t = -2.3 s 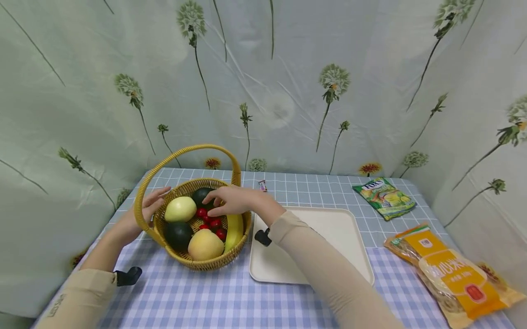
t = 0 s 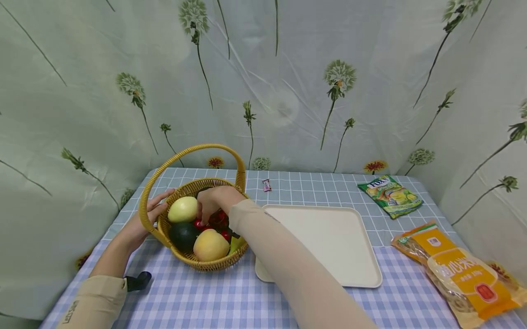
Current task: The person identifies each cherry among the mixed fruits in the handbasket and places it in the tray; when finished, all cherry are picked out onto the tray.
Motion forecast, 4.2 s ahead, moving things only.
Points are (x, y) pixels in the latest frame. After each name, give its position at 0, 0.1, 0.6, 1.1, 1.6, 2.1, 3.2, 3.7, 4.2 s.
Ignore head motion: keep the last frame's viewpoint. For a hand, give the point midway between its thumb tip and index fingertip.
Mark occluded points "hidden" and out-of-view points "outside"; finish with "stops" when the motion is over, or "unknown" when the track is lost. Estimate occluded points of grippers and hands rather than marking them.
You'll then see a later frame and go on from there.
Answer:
red cherry: (199, 224) (198, 224) (199, 227) (201, 227) (199, 220) (214, 205) (282, 216) (278, 220) (278, 220)
left hand: (168, 196) (168, 196) (168, 196) (168, 197) (159, 207) (157, 213) stops
right hand: (197, 224) (196, 225) (198, 230) (202, 228) (195, 224) (209, 210) (280, 221) (275, 226) (273, 225)

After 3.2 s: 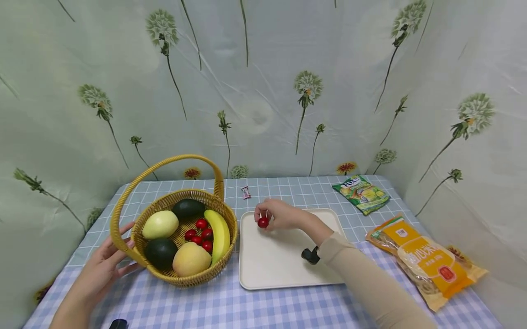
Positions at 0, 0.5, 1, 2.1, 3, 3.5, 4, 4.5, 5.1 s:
red cherry: (263, 222) (259, 226) (259, 226) (253, 226) stops
right hand: (261, 228) (256, 233) (255, 232) (251, 230) (237, 205) (201, 217) (183, 231) (182, 234) (184, 240)

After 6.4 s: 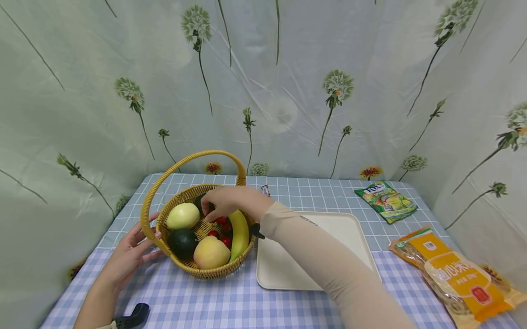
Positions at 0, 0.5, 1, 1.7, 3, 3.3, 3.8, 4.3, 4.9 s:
red cherry: hidden (234, 204) (273, 210) (291, 225) (289, 226) stops
right hand: (203, 220) (229, 211) (267, 210) (288, 224) (287, 229) (285, 228) (286, 220) (254, 209) (217, 214)

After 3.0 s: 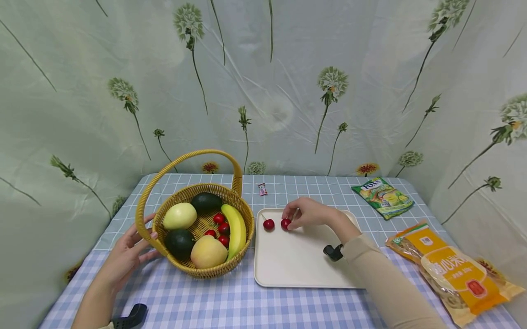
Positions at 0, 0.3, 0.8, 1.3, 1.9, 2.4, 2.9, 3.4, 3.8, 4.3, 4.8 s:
red cherry: (219, 218) (219, 218) (219, 218) (219, 218) (219, 218) (219, 218) (213, 224) (207, 227) (206, 226) (205, 228) hidden
right hand: (285, 226) (282, 226) (283, 218) (251, 208) (214, 213) (209, 220) (211, 226) (206, 229) (205, 228) (205, 231) (206, 234)

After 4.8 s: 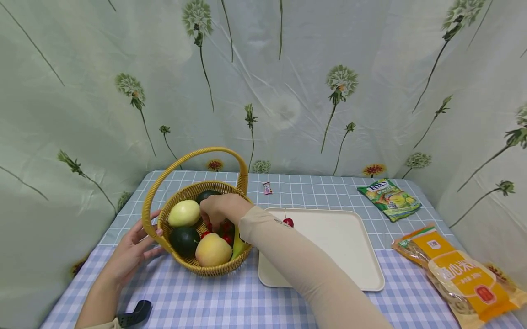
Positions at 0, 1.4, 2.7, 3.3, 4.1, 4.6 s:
red cherry: hidden (250, 212) (308, 221) (304, 222) stops
right hand: (210, 232) (246, 218) (305, 226) (300, 227) stops

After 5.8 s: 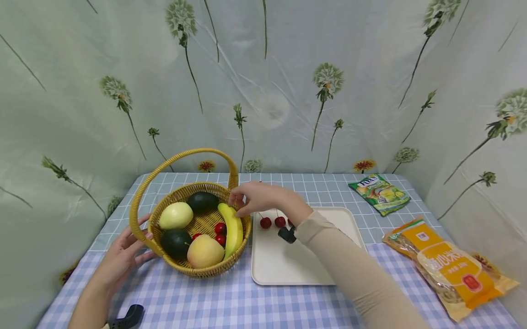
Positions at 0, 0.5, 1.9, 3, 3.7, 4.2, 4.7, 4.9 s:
red cherry: (220, 228) (220, 228) (218, 229) (219, 231) (225, 221) (229, 213) (256, 204) (269, 202)
right hand: (231, 214) (212, 221) (217, 231) (218, 232) (212, 229) (225, 216) (252, 207) (265, 205)

